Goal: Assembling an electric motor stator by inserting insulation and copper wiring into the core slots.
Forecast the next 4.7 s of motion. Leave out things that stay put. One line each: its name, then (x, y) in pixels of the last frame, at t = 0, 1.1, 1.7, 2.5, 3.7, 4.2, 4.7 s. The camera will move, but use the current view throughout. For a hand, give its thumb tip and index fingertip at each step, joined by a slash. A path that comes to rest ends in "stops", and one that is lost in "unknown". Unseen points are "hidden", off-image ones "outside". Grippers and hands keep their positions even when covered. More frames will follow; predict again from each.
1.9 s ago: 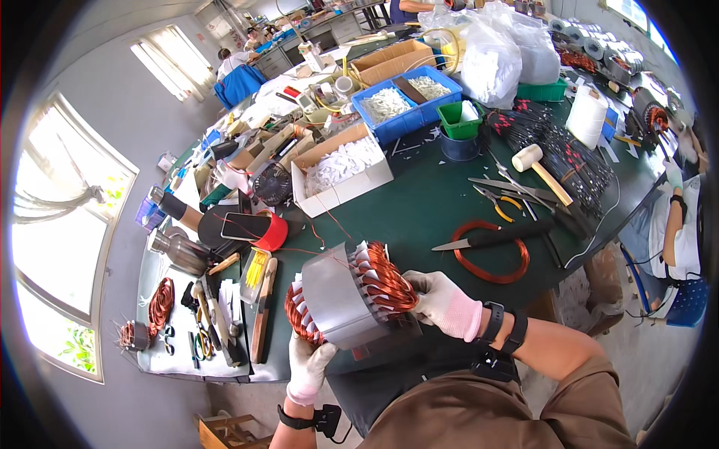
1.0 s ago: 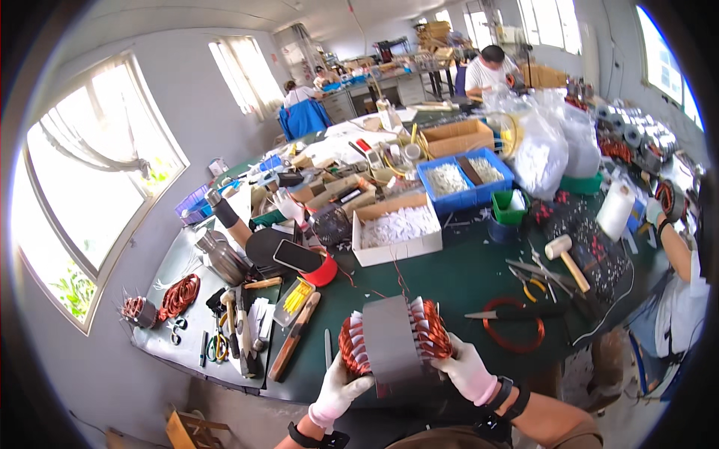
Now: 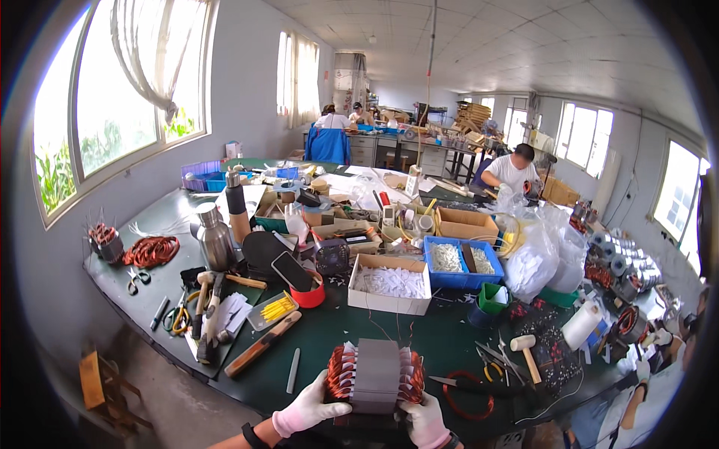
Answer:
left hand: (352, 406)/(344, 366) (335, 385)/(344, 370) (332, 384)/(341, 373) (334, 385)/(343, 373) (341, 382)/(351, 364) (338, 383)/(352, 362) (333, 378)/(347, 367)
right hand: (401, 401)/(395, 395) (407, 405)/(400, 389) (405, 407)/(397, 393) (411, 401)/(407, 385) (410, 400)/(403, 392) (407, 403)/(404, 387) (415, 399)/(411, 387)

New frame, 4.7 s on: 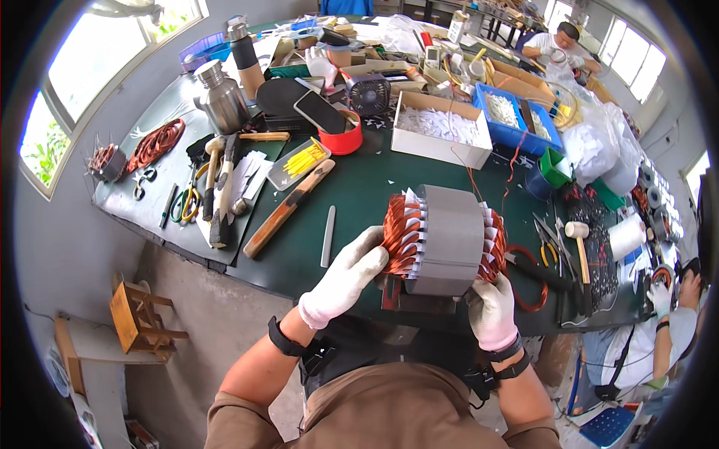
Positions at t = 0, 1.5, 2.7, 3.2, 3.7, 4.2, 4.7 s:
motor stator with copper windings: (445, 240) (383, 244) (391, 246) (384, 246) (346, 254) (330, 269) (349, 269)
flat pointed metal blade tool: hidden hidden hidden hidden (561, 308) (511, 266) (443, 218)
left hand: (385, 246)/(398, 230) (342, 214)/(362, 218) (327, 265)/(328, 251) (322, 264)/(326, 240) (270, 212)/(287, 216) (234, 202)/(250, 207) (276, 201)/(287, 207)
right hand: (476, 278)/(470, 262) (439, 239)/(436, 237) (564, 275)/(570, 278) (573, 283)/(572, 283) (578, 304)/(580, 297) (503, 269)/(503, 259) (450, 251)/(453, 246)

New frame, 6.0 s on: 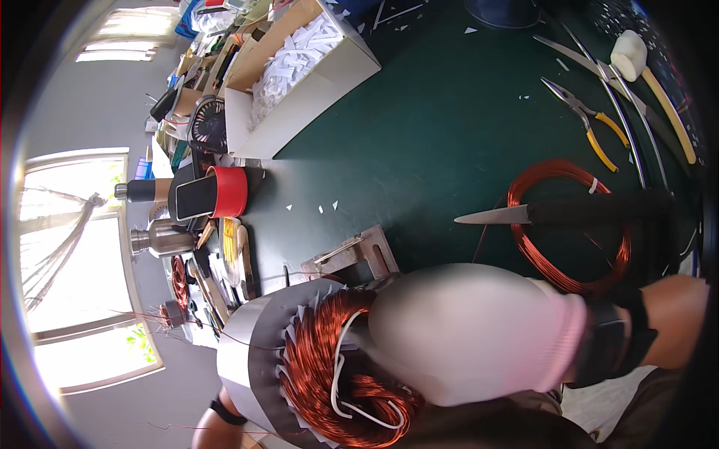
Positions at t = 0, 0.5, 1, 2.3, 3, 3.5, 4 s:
motor stator with copper windings: (309, 365) (321, 352) (309, 360) (309, 360) (314, 366) stops
flat pointed metal blade tool: hidden (310, 28) (335, 63) (618, 128) (601, 116) stops
long thin metal rod with black handle: (655, 152) (655, 152) (655, 152) (655, 152) (633, 265) hidden hidden
left hand: (242, 340)/(252, 325) (279, 332)/(283, 309) (298, 328)/(281, 316) (294, 327)/(272, 312) (312, 321)/(308, 285) (318, 324)/(319, 281) (317, 320)/(313, 285)
right hand: (412, 350)/(405, 321) (427, 8)/(333, 2) (362, 72)/(370, 55) (661, 152)/(666, 138) (674, 277)/(687, 277) (638, 254)/(622, 216) (606, 270)/(587, 232)

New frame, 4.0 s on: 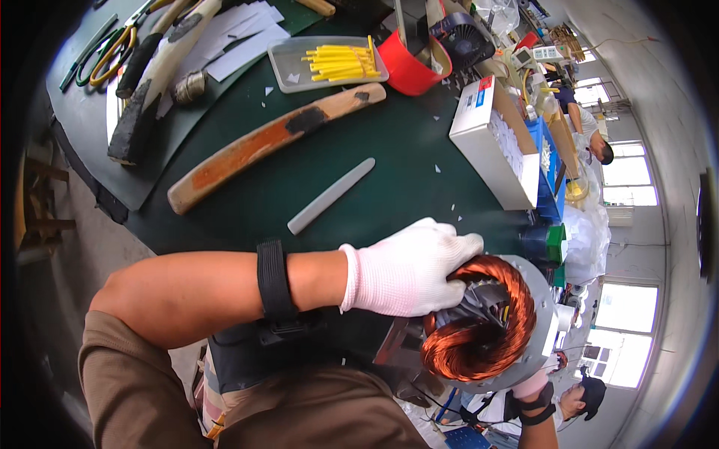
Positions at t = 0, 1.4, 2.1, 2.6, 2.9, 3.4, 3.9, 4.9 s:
motor stator with copper windings: (490, 322) (417, 319) (484, 326) stops
left hand: (455, 287)/(461, 260) (359, 252)/(358, 261) (441, 292)/(457, 265) (444, 294)/(460, 267) (445, 294)/(461, 268) (448, 298)/(454, 272) (449, 297)/(461, 269) (445, 292)/(460, 266)
right hand: (504, 345)/(506, 329) (481, 352)/(503, 349) (502, 364)/(504, 344) (501, 355)/(508, 335) (504, 363)/(509, 342) (498, 355)/(498, 333) (503, 354)/(499, 333) (511, 334)/(500, 312)

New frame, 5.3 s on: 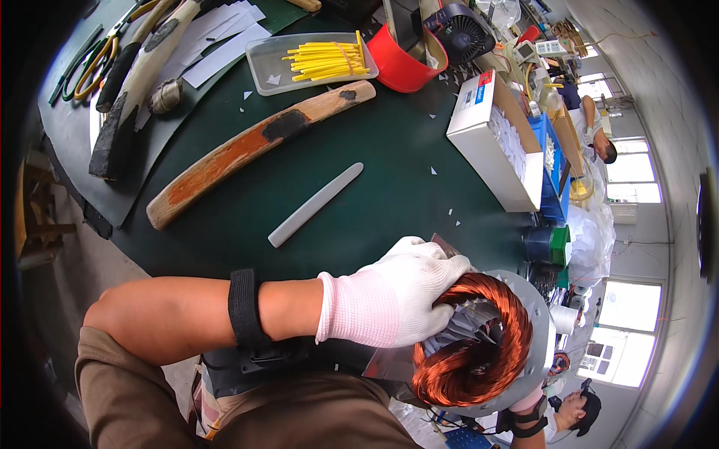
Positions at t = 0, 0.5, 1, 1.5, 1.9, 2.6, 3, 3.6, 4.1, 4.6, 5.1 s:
motor stator with copper windings: (481, 340) (467, 334) (433, 340) (479, 344) (483, 339) stops
long thin metal rod with black handle: hidden (489, 348) (491, 349) (502, 349) (511, 354) (511, 354) (511, 354) (517, 372) hidden hidden hidden
yellow slot wedge strip: hidden hidden hidden hidden hidden hidden (515, 411) (427, 336) (453, 310) hidden hidden
left hand: (444, 308)/(457, 280) (385, 315)/(401, 280) (333, 319)/(342, 305) (373, 237)/(371, 201) (310, 68)/(294, 55) (297, 46)/(281, 47) (472, 407)/(489, 402) (380, 340)/(375, 330) (427, 321)/(424, 308) (431, 319)/(430, 307) (426, 312)/(418, 305)
right hand: (525, 340)/(512, 318) (476, 351)/(496, 351) (495, 346)/(499, 355) (491, 370)/(516, 360) (481, 397)/(494, 394) (471, 405)/(480, 401) (492, 420)/(494, 414) (530, 367)/(532, 354) (492, 368)/(502, 346) (499, 365)/(507, 343) (501, 361)/(502, 346)

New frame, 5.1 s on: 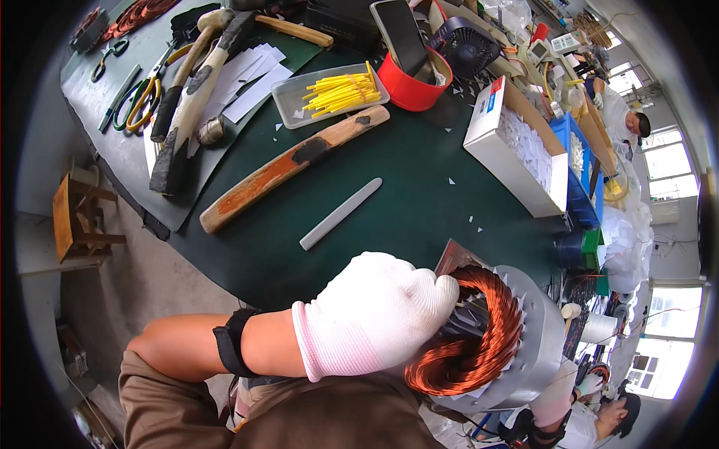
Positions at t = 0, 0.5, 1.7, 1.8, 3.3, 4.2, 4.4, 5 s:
motor stator with copper windings: (486, 337) (486, 337) (486, 337) (486, 337) (486, 337) (433, 273) (436, 252) (431, 256)
long thin metal rod with black handle: hidden (505, 339) (555, 312) (550, 332) stops
flat gray stick: (340, 213) (340, 213) (372, 202) (389, 226) hidden (389, 264) stops
left hand: (436, 311)/(426, 302) (429, 294)/(406, 286) (343, 216)/(340, 210) (360, 240)/(363, 232) (416, 318)/(438, 300) (422, 244)/(429, 229) (419, 226)/(434, 199) (377, 344)/(385, 321)
right hand: (526, 370)/(529, 354) (517, 353)/(530, 354) (569, 346)/(579, 326) (578, 350)/(586, 327) (599, 309)/(581, 290) (495, 289)/(474, 269) (480, 269)/(467, 246) (544, 362)/(550, 359)

